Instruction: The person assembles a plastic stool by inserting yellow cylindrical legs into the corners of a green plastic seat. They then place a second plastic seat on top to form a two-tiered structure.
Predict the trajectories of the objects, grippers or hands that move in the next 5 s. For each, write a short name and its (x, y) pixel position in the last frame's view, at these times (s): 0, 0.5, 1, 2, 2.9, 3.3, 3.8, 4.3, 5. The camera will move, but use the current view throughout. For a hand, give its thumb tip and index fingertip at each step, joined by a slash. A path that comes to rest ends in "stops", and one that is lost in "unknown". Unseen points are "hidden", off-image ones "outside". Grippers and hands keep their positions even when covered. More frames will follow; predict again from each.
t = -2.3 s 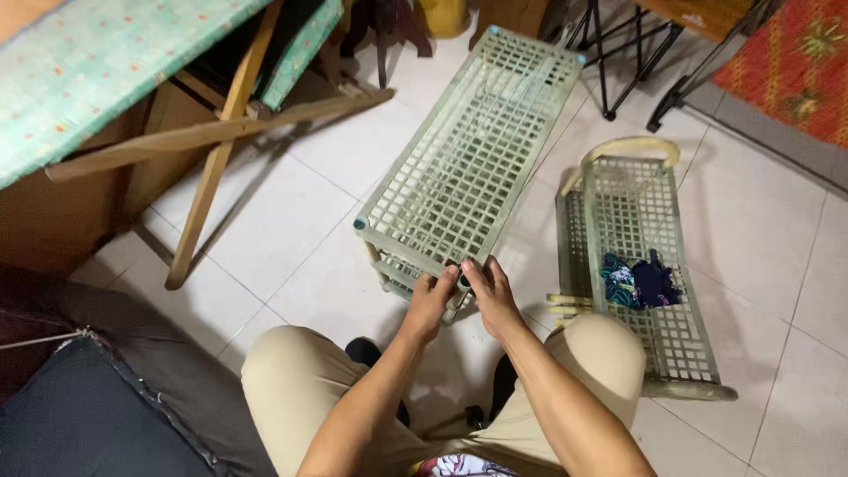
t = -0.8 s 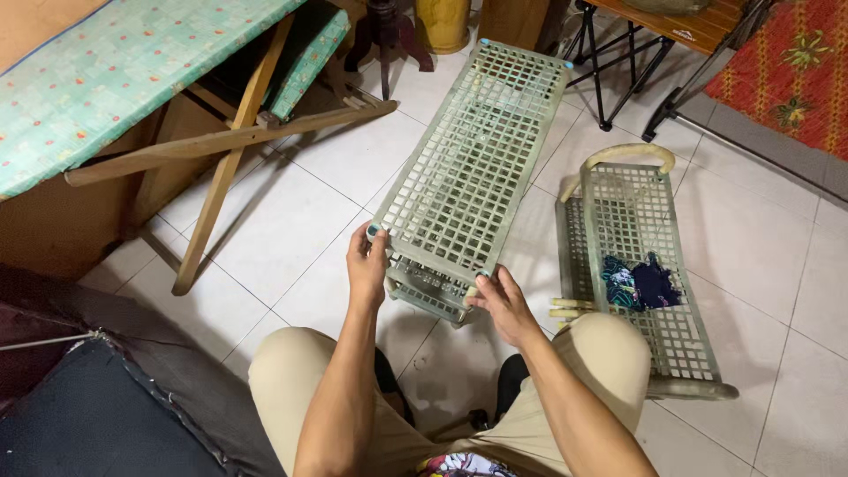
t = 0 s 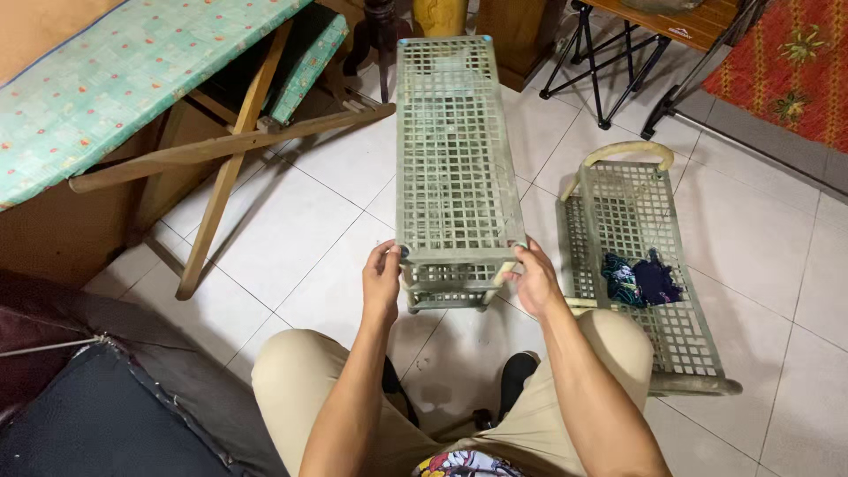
green plastic tiered rack with blue corner caps: (453, 156) (436, 159) (441, 161) (436, 160) (433, 157) (430, 156) (435, 157) (436, 159) (434, 164)
left hand: (396, 248)/(399, 243) (424, 264)/(421, 263) (437, 270)/(433, 269) (442, 274)/(438, 273) (432, 273)/(444, 265) (419, 261)/(439, 253) (458, 288)/(451, 251) (463, 298)/(452, 260) (437, 275)/(424, 261)
right hand: (520, 249)/(512, 234) (529, 229)/(534, 211) (492, 269)/(491, 267) (460, 280)/(459, 273) (415, 242)/(416, 209) (412, 249)/(410, 215) (462, 265)/(462, 236) (457, 288)/(465, 250) (546, 232)/(546, 224)

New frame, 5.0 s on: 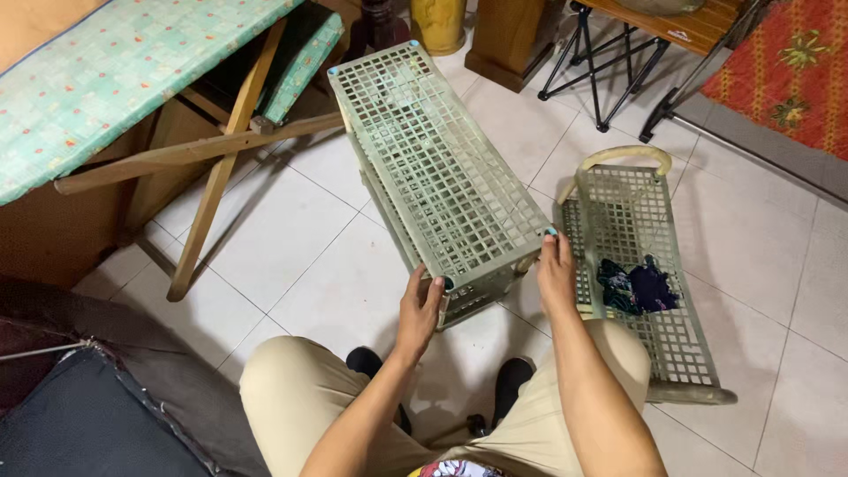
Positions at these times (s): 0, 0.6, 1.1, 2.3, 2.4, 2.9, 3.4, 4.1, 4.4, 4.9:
green plastic tiered rack with blue corner caps: (437, 167) (437, 171) (434, 170) (436, 179) (434, 177) (421, 176) (412, 173) (410, 168) (406, 162) (399, 157)
left hand: (439, 279)/(426, 264) (412, 278)/(405, 263) (374, 267)/(382, 250) (462, 296)/(456, 290) (466, 295)/(451, 285) (425, 290)/(415, 278) (359, 282)/(354, 262) (294, 254)/(307, 245) (266, 245)/(286, 243) (255, 238)/(277, 230)
right hand: (550, 237)/(550, 228) (532, 254)/(532, 246) (511, 265)/(509, 259) (485, 276)/(478, 282) (485, 275)/(478, 284) (478, 268)/(467, 272) (468, 260)/(465, 263) (473, 240)/(470, 242) (472, 235)/(470, 235) (467, 230)/(464, 231)

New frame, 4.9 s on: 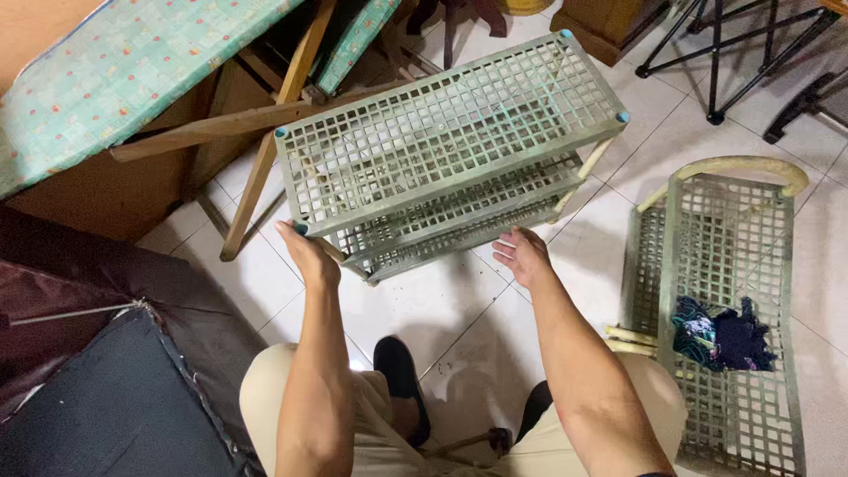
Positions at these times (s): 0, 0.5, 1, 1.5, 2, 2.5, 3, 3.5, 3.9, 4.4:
green plastic tiered rack with blue corner caps: (445, 140) (442, 143) (444, 157) (444, 157) (436, 159) (428, 164) stops
left hand: (282, 226)/(307, 215) (302, 225)/(294, 210) (332, 256)/(326, 263) (417, 254)/(423, 258) (413, 245)/(426, 249) (424, 252)/(434, 256) (476, 272)/(480, 274) (515, 318)/(517, 317) (553, 337)/(553, 338) (557, 347)/(558, 348)
right hand: (514, 228)/(512, 227) (516, 233)/(513, 233) (518, 234)/(515, 234) (507, 241)/(509, 238) (508, 243)/(509, 239) (541, 246)/(546, 236) (685, 295)/(692, 289) (681, 326)/(703, 304) (670, 324)/(693, 304) (618, 303)/(611, 299)

